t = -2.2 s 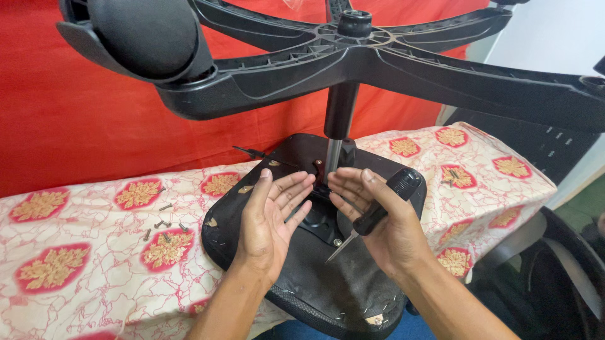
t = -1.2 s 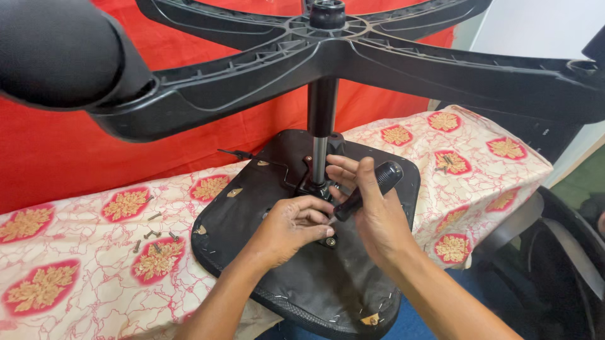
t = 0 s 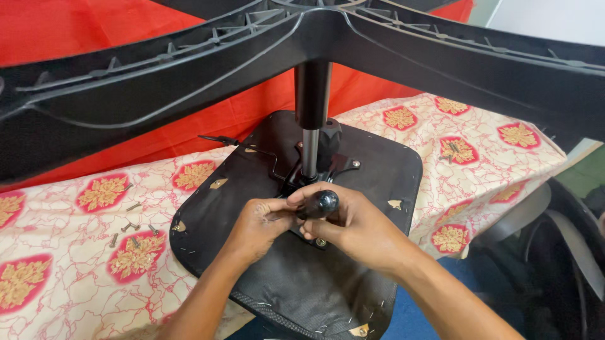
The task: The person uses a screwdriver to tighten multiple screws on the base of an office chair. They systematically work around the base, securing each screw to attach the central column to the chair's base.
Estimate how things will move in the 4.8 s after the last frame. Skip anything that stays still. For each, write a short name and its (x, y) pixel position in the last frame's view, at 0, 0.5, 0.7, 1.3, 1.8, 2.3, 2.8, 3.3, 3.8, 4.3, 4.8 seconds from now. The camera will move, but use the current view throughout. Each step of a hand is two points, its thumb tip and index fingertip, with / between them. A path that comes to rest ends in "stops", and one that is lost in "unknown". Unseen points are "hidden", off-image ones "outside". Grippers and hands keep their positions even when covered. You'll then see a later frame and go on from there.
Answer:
black-handled screwdriver: (313, 208) (303, 220) (313, 209) (345, 201) (353, 207) (342, 195) (339, 196) (339, 192) (336, 195) (335, 199) (333, 200)
left hand: (295, 220)/(305, 210) (292, 214)/(297, 205) (282, 207)/(280, 184) (274, 208)/(270, 190) (334, 231)/(337, 224) (327, 220)/(332, 215) (327, 222)/(329, 216) (339, 208)/(339, 192) (339, 210)/(333, 184) (344, 216)/(333, 191) (342, 220)/(334, 193)
right hand: (308, 228)/(291, 206) (296, 219)/(292, 218) (314, 219)/(317, 202) (349, 214)/(361, 204) (342, 199)/(361, 196) (325, 185)/(347, 176) (328, 187)/(341, 175) (329, 193)/(327, 182) (328, 154)/(330, 181) (320, 160)/(320, 173) (314, 166)/(317, 186)

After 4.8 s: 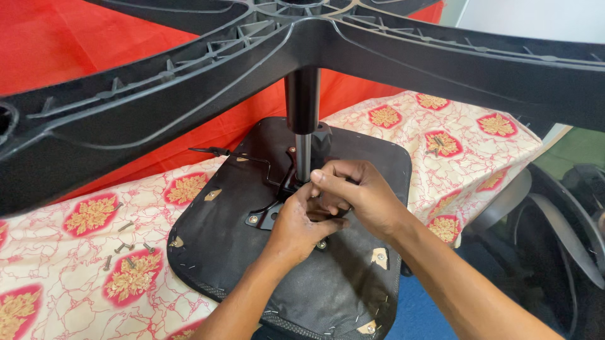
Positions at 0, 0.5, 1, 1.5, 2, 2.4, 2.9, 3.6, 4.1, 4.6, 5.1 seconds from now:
black-handled screwdriver: (336, 206) (332, 209) (331, 206) (328, 200) (327, 204) (324, 203) (326, 204) (323, 200) (320, 198) stops
left hand: (345, 225)/(334, 198) (335, 228)/(330, 209) (336, 221)/(333, 212) (336, 219)/(327, 209) (336, 221)/(337, 213) (329, 217)/(332, 207) (332, 212)/(329, 194) (331, 210)/(333, 205) (333, 210)/(336, 203) (328, 204)/(330, 197) (327, 206)/(325, 204)
right hand: (316, 174)/(320, 194) (307, 169)/(315, 191) (310, 165)/(312, 181) (310, 164)/(308, 168) (312, 157)/(315, 186) (305, 162)/(307, 180) (302, 157)/(297, 180) (295, 157)/(295, 167) (291, 157)/(286, 170) (283, 146)/(283, 169) (283, 155)/(286, 170)

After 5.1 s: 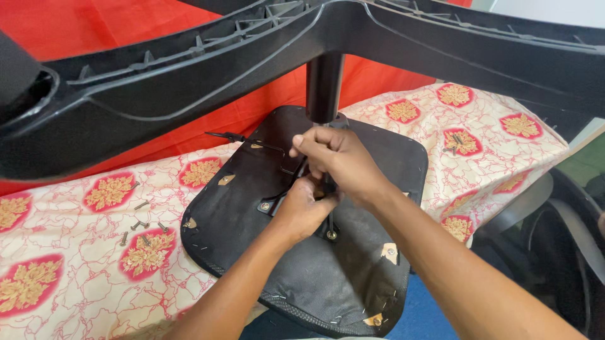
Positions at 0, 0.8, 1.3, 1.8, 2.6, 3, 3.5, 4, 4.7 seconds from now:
black-handled screwdriver: (330, 189) (339, 187) (336, 183) (334, 185) (337, 187) stops
left hand: (339, 195)/(338, 193) (344, 197)/(349, 182) (344, 189)/(343, 178) (338, 187)/(342, 171) (344, 186)/(344, 169) (349, 189)/(348, 178) stops
right hand: (298, 141)/(301, 156) (333, 173)/(316, 157) (334, 165)/(329, 144) (333, 166)/(327, 148) (334, 168)/(337, 149) (343, 167)/(336, 150) (342, 163)/(340, 153) (344, 158)/(339, 147) (345, 155)/(338, 145)

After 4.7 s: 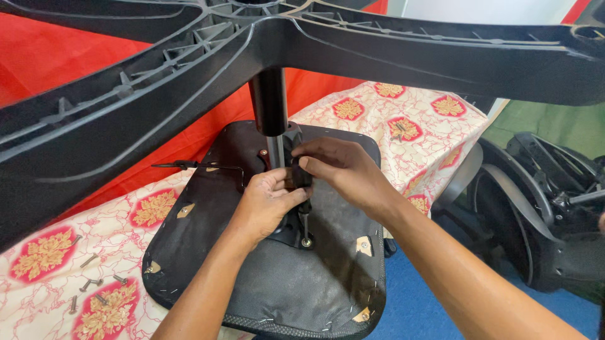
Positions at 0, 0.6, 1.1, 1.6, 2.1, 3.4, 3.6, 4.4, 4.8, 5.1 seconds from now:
left hand: (305, 192)/(309, 179) (307, 187)/(307, 172) (311, 195)/(311, 177) (318, 192)/(319, 181) (312, 189)/(316, 177) (313, 190)/(320, 178) (314, 190)/(315, 177) (313, 197)/(313, 183) stops
right hand: (303, 161)/(295, 153) (302, 161)/(299, 152) (307, 167)/(301, 157) (314, 164)/(305, 154) (313, 161)/(307, 151) (315, 154)/(308, 151) (312, 160)/(305, 154) (310, 162)/(302, 147) (315, 160)/(306, 151) (316, 163)/(304, 156)

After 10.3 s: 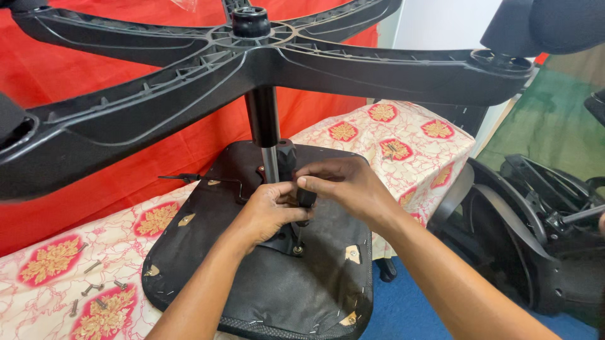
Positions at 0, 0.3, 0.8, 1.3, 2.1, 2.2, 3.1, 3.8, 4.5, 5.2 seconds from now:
black-handled screwdriver: (304, 207) (306, 207) (305, 207) (304, 209) (303, 208) (303, 209) (299, 205) (299, 201) (303, 198) (294, 201)
left hand: (309, 216)/(312, 201) (309, 218)/(312, 202) (310, 218)/(313, 201) (308, 218)/(312, 202) (307, 215)/(311, 197) (307, 214)/(311, 197) (301, 205)/(303, 194) (305, 201)/(302, 186) (311, 197)/(310, 184) (307, 188)/(291, 174)
right hand: (304, 183)/(301, 178) (304, 183)/(300, 177) (305, 183)/(301, 179) (302, 184)/(298, 180) (303, 181)/(299, 176) (302, 178)/(297, 175) (299, 180)/(296, 167) (297, 178)/(291, 162) (298, 172)/(295, 159) (279, 170)/(277, 166)

